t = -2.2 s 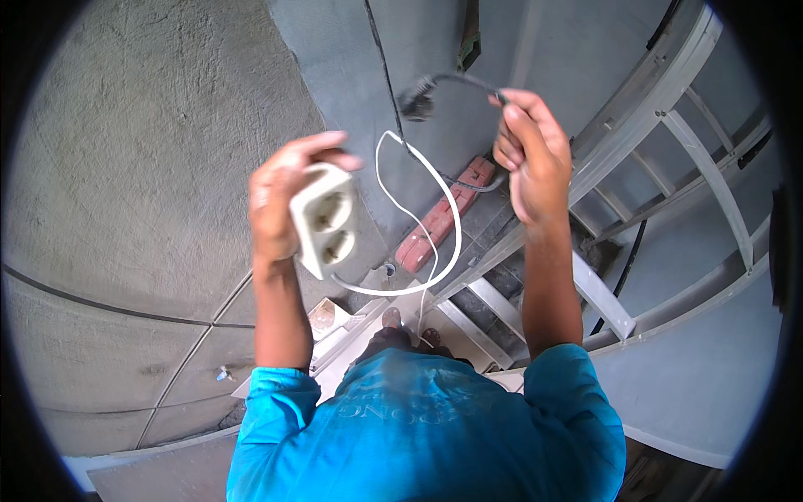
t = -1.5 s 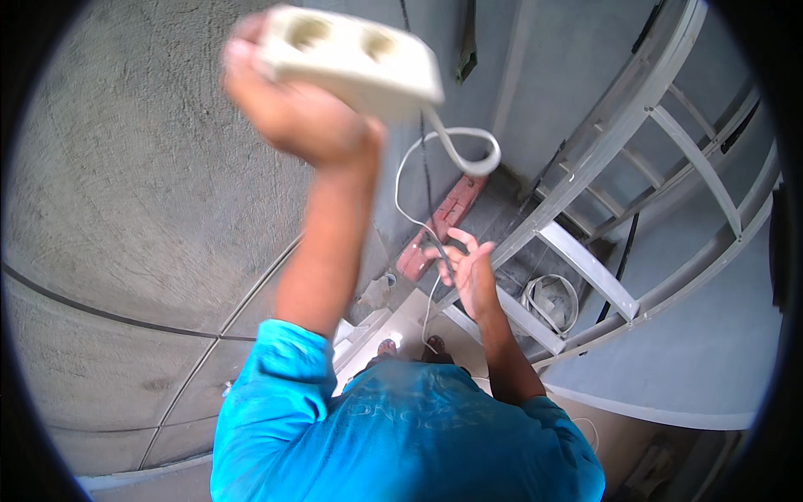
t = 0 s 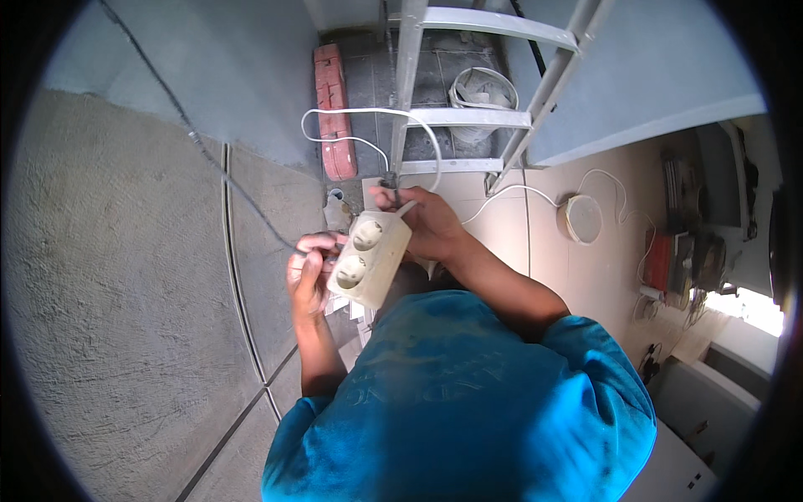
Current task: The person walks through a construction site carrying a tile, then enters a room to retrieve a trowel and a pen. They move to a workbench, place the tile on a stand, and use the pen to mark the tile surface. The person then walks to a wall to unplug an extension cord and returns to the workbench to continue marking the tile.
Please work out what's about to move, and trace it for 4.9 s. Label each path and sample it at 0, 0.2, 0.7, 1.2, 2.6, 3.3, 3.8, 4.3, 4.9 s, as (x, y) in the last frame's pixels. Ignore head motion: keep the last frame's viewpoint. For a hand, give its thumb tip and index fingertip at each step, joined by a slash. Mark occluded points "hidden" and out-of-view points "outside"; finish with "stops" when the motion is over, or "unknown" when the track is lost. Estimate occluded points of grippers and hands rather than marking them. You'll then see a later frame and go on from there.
white extension cord with two-socket block: (369, 259) (411, 282) (581, 342) (626, 416) (614, 456) (664, 453) (677, 416) (678, 456) (691, 399)
black power cable with plug: (301, 251) (342, 228) (268, 204) (308, 120) hidden hidden hidden hidden hidden
left hand: (309, 253)/(326, 238) (269, 225)/(284, 224) (243, 185)/(244, 185) (447, 249)/(452, 202) (620, 313)/(618, 305) (700, 292)/(700, 283) (675, 388)/(674, 384) (693, 282)/(694, 276) (688, 387)/(687, 386)
right hand: (405, 192)/(381, 193) (437, 224)/(422, 223) (579, 302)/(575, 294) (594, 396)/(575, 397) (600, 447)/(601, 445) (619, 461)/(616, 460) (671, 408)/(672, 403) (642, 469)/(640, 468) (685, 396)/(683, 392)

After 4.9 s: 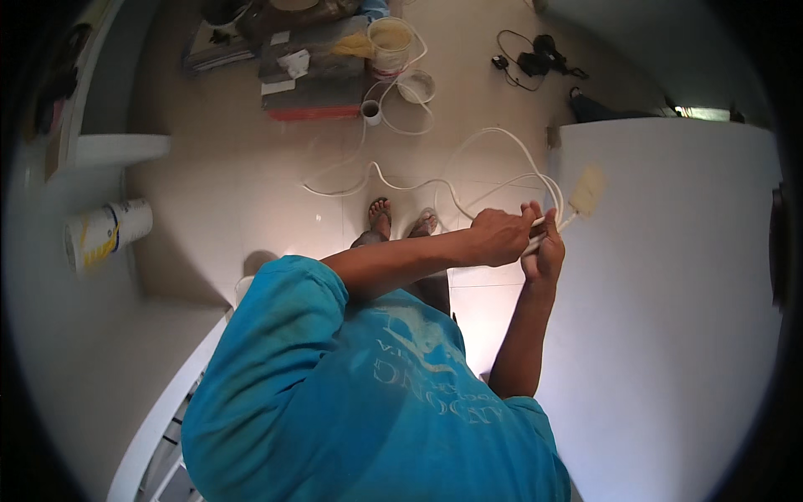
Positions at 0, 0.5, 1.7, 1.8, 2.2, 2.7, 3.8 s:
white extension cord with two-socket block: (588, 190) (619, 201) (636, 267) (634, 272) (628, 265) (618, 250) (574, 242)
short white PVC pipe: (371, 113) (371, 113) (367, 106) (341, 102) (279, 63) (278, 49) (282, 50)
left hand: (521, 232)/(525, 217) (415, 178)/(409, 176) (362, 108)/(347, 91) (326, 99)/(311, 92) (249, 74)/(248, 76) (255, 58)/(245, 59) (402, 121)/(400, 130)
right hand: (561, 214)/(544, 213) (586, 239)/(587, 225) (613, 291)/(609, 296) (608, 300)/(605, 302) (601, 291)/(600, 295) (598, 273)/(594, 279) (568, 348)/(564, 349)

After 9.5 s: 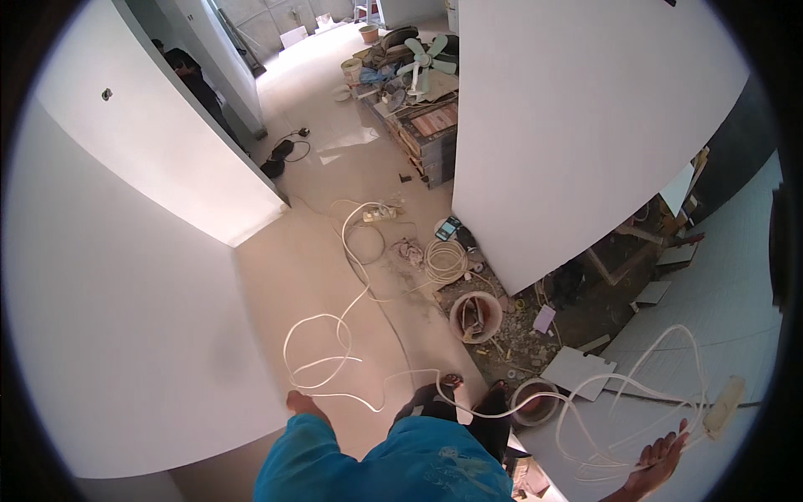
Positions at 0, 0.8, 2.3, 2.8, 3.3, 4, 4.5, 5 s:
white extension cord with two-socket block: (724, 407) (687, 337) (607, 302) (587, 298) (636, 286) (738, 235) (707, 235) (671, 232)
left hand: (306, 390)/(304, 394) (613, 408)/(626, 381) (614, 310)/(599, 324) (586, 316)/(575, 316) (704, 287)/(699, 277) (693, 298)/(682, 302) (692, 267)/(678, 250) (686, 241)/(680, 223)
right hand: (689, 441)/(685, 424) (649, 372)/(638, 373) unknown

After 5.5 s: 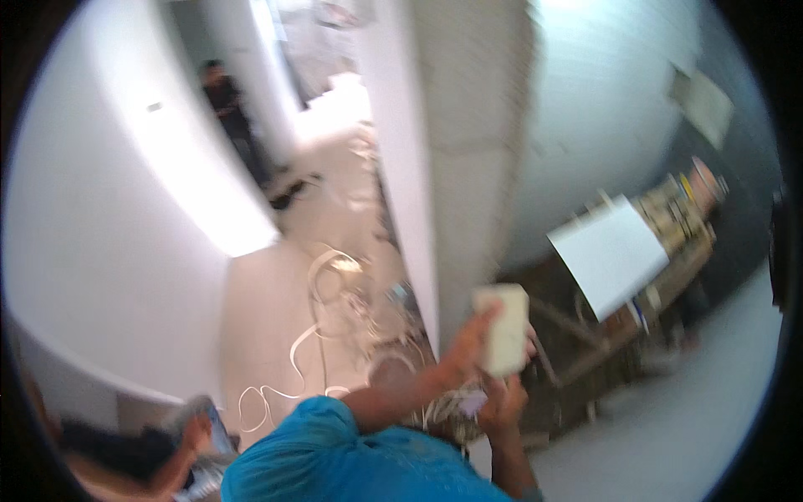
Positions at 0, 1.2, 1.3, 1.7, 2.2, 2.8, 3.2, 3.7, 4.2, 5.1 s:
white extension cord with two-socket block: (502, 329) (462, 319) (285, 276) (694, 255) (534, 425) (625, 406) (740, 194) (716, 218) (649, 207) (650, 215)
left hand: (491, 301)/(516, 310) (465, 400)/(452, 304) (355, 384)/(356, 285) (688, 369)/(674, 242) unknown
right hand: (485, 382)/(486, 365) (462, 397)/(462, 381) (429, 400)/(425, 383) (550, 406)/(550, 380) (658, 424)/(652, 399) (574, 432)/(590, 410) (567, 446)/(560, 424) (681, 306)/(671, 303) (649, 249)/(642, 251) (641, 260)/(654, 269)

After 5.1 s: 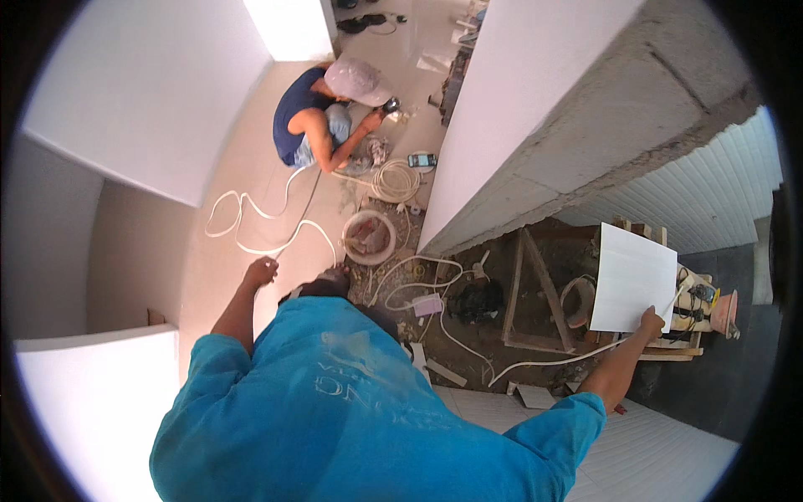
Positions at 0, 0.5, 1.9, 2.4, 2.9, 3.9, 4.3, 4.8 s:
white extension cord with two-socket block: (681, 279) (687, 272) (437, 342) stops
left hand: (276, 265)/(275, 268) (272, 261)/(271, 263) (271, 197)/(273, 200) (276, 190)/(278, 193) (283, 192)/(286, 193) (475, 308)/(477, 306) (549, 294)/(543, 289) (596, 250)/(587, 247)
right hand: (652, 304)/(654, 320) (667, 311)/(673, 335) (339, 439)/(345, 448) (318, 463)/(321, 473) (317, 455)/(321, 462) outside outside (569, 426)/(578, 429)

